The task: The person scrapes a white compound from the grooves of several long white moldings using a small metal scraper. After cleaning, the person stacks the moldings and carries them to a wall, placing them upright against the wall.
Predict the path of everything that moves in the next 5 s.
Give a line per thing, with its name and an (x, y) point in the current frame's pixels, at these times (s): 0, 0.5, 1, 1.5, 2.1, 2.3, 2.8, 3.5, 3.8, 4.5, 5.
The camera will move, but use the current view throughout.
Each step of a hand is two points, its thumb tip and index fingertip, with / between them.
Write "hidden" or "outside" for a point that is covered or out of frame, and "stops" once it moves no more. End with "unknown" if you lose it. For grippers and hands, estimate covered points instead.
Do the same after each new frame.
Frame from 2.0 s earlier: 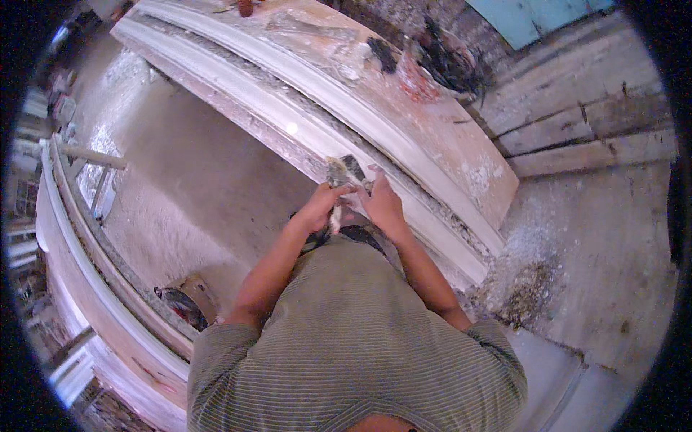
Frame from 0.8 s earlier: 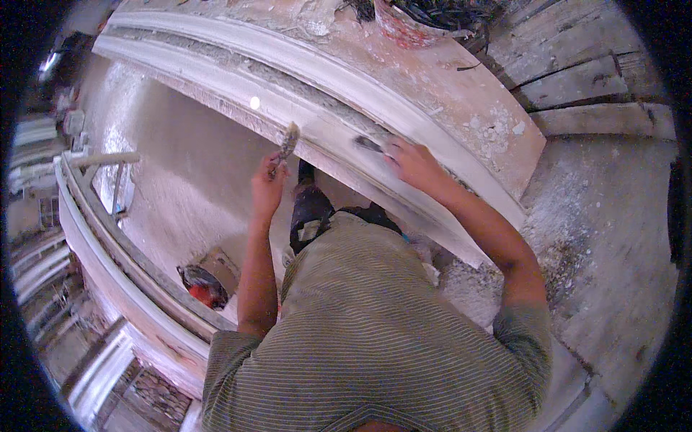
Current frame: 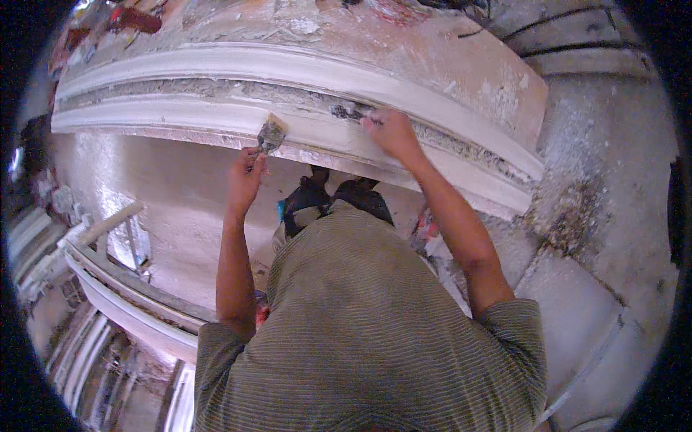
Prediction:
small dark metal scraper: (349, 113) (327, 120) (327, 120) (395, 135) (425, 160) (371, 129) (401, 136) (476, 162) (504, 176) (499, 179) (556, 203)
paintbrush with red-tipped handle: (268, 137) (278, 154) (259, 158) (263, 129) (310, 131) (313, 129) (296, 126) (331, 123) (361, 130) (396, 140) (387, 147)
left hand: (263, 158)/(262, 154) (273, 166)/(268, 152) (258, 175)/(251, 161) (253, 139)/(254, 130) (294, 140)/(303, 122) (295, 138)/(304, 121) (282, 135)/(290, 120) (315, 130)/(321, 116) (345, 138)/(348, 126) (388, 151)/(386, 140) (384, 160)/(380, 147)
right hand: (373, 128)/(377, 122) (354, 128)/(349, 123) (350, 133)/(353, 129) (410, 146)/(413, 143) (408, 173)/(423, 165) (339, 135)/(365, 129) (376, 129)/(396, 134) (462, 157)/(466, 158) (491, 173)/(492, 174) (513, 177)/(509, 168) (548, 194)/(545, 191)

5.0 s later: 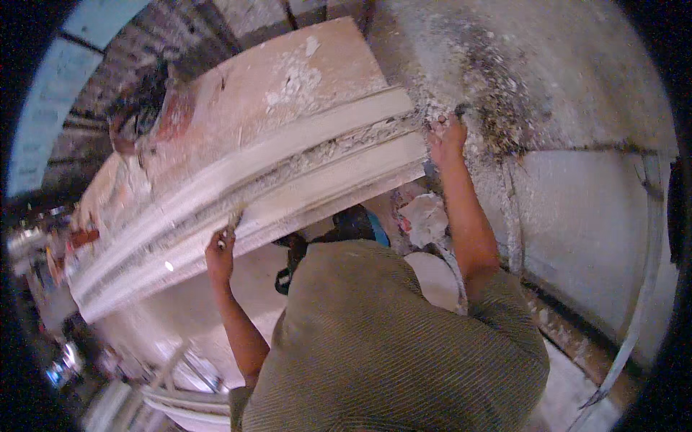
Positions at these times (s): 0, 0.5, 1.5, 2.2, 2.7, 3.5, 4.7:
small dark metal scraper: (458, 112) (397, 145) (281, 185) (255, 204) (193, 232) (179, 239) (151, 256)
paintbrush with red-tipped handle: (230, 226) (243, 227) (243, 224) (224, 236) (188, 258) (173, 283) (170, 277)
left hand: (232, 237)/(227, 229) (245, 240)/(238, 232) (248, 236)/(242, 232) (232, 247)/(225, 243) (201, 272)/(193, 269) (182, 292)/(177, 291) (176, 289)/(174, 285)
right hand: (439, 114)/(435, 113) (421, 145)/(408, 137) (304, 188)/(302, 178) (277, 203)/(270, 195) (203, 233)/(202, 227) (186, 233)/(186, 227) (157, 249)/(157, 246)

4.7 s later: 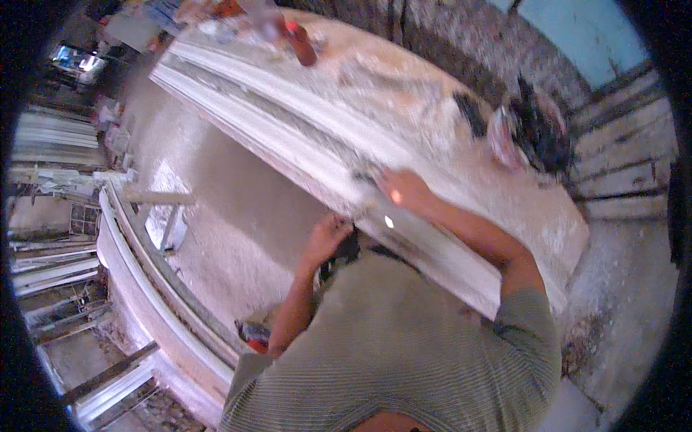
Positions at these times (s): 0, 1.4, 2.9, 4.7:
small dark metal scraper: (367, 178) (333, 187) (353, 170) (368, 164)
paintbrush with red-tipped handle: (356, 214) (366, 183) (412, 269) (403, 217)
left hand: (350, 229)/(346, 222) (350, 191)/(360, 194) (339, 169)/(342, 162) (354, 171)/(349, 169)
right hand: (386, 188)/(385, 183) (368, 218)/(359, 197) (411, 268)/(416, 267) (407, 214)/(413, 214)

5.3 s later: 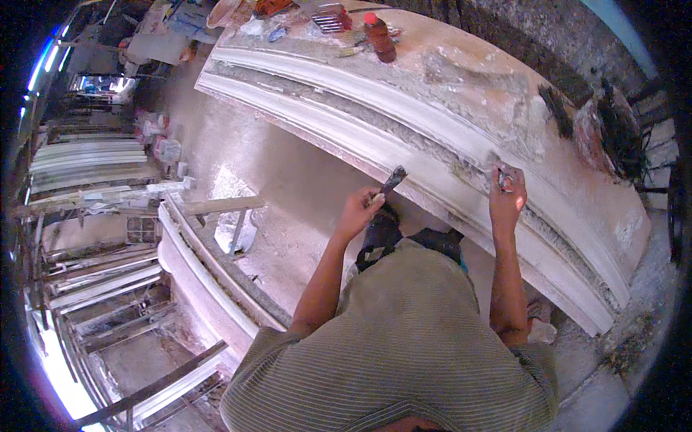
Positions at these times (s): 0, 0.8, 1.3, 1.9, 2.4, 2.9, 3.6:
small dark metal scraper: (390, 183) (272, 118) (263, 92) (285, 90) (293, 94) (288, 97) (316, 104)
paintbrush with red-tipped handle: (498, 173) (326, 102) (350, 113) (315, 148) (320, 153) (319, 149) (314, 159)
left hand: (384, 200)/(381, 194) (264, 136)/(264, 125) (251, 94)/(257, 90) (270, 88)/(278, 85) (281, 90)/(289, 89) (276, 95)/(283, 92) (303, 101)/(309, 101)
right hand: (492, 169)/(496, 168) (325, 100)/(332, 99) (350, 108)/(358, 111) (314, 147)/(322, 150) (321, 152)/(328, 154) (319, 147)/(328, 150) (311, 161)/(319, 164)

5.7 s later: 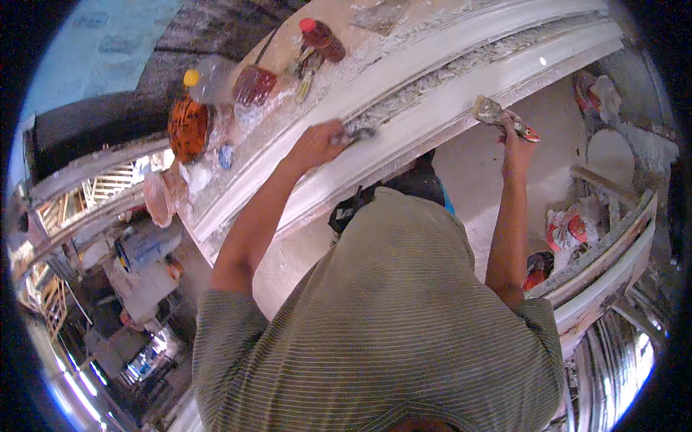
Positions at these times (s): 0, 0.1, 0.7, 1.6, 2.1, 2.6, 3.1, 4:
small dark metal scraper: (358, 135) (374, 136) (362, 142) (367, 140) (417, 107) (431, 94) (444, 84) (460, 82)
paintbrush with red-tipped handle: (501, 117) (497, 122) (507, 152) (498, 144) (504, 142) (524, 142) stops
left hand: (353, 152)/(356, 142) (356, 153)/(359, 143) (342, 153)/(345, 145) (360, 147)/(356, 140) (395, 119)/(395, 110) (411, 105)/(412, 96) (426, 96)/(427, 89) (451, 83)/(447, 78)
right hand: (503, 119)/(503, 119) (501, 121)/(501, 121) (513, 153)/(516, 150) (503, 141)/(504, 141) (510, 142)/(509, 139) (530, 142)/(528, 140) stops

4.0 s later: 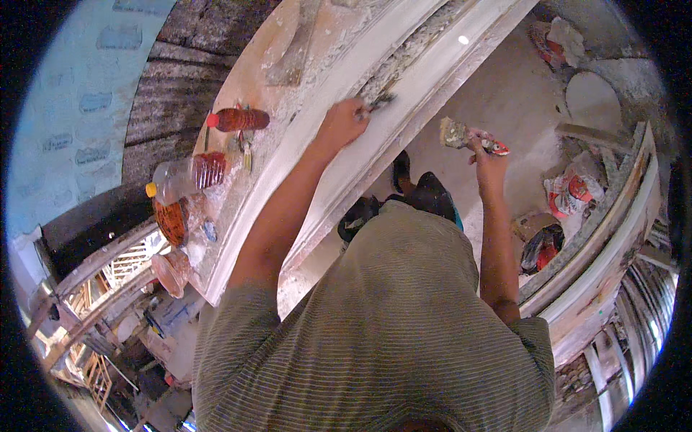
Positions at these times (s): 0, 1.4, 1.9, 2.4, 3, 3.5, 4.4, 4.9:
small dark metal scraper: (377, 104) (321, 171) (352, 131) (370, 102) (263, 258) (242, 246) (253, 191) (259, 173)
paintbrush with red-tipped handle: (468, 137) (425, 127) (446, 138) (439, 136) (280, 207) (335, 159) (381, 132) (360, 145)
left hand: (367, 110)/(364, 105) (319, 187)/(317, 184) (351, 145)/(347, 146) (371, 124)/(366, 122) (271, 269)/(272, 267) (249, 261)/(243, 257) (249, 204)/(247, 199) (250, 188)/(250, 184)
right hand: (471, 136)/(472, 135) (429, 123)/(429, 120) (450, 135)/(450, 132) (445, 133)/(450, 130) (287, 202)/(288, 190) (335, 163)/(340, 154) (387, 130)/(392, 127) (366, 145)/(371, 140)

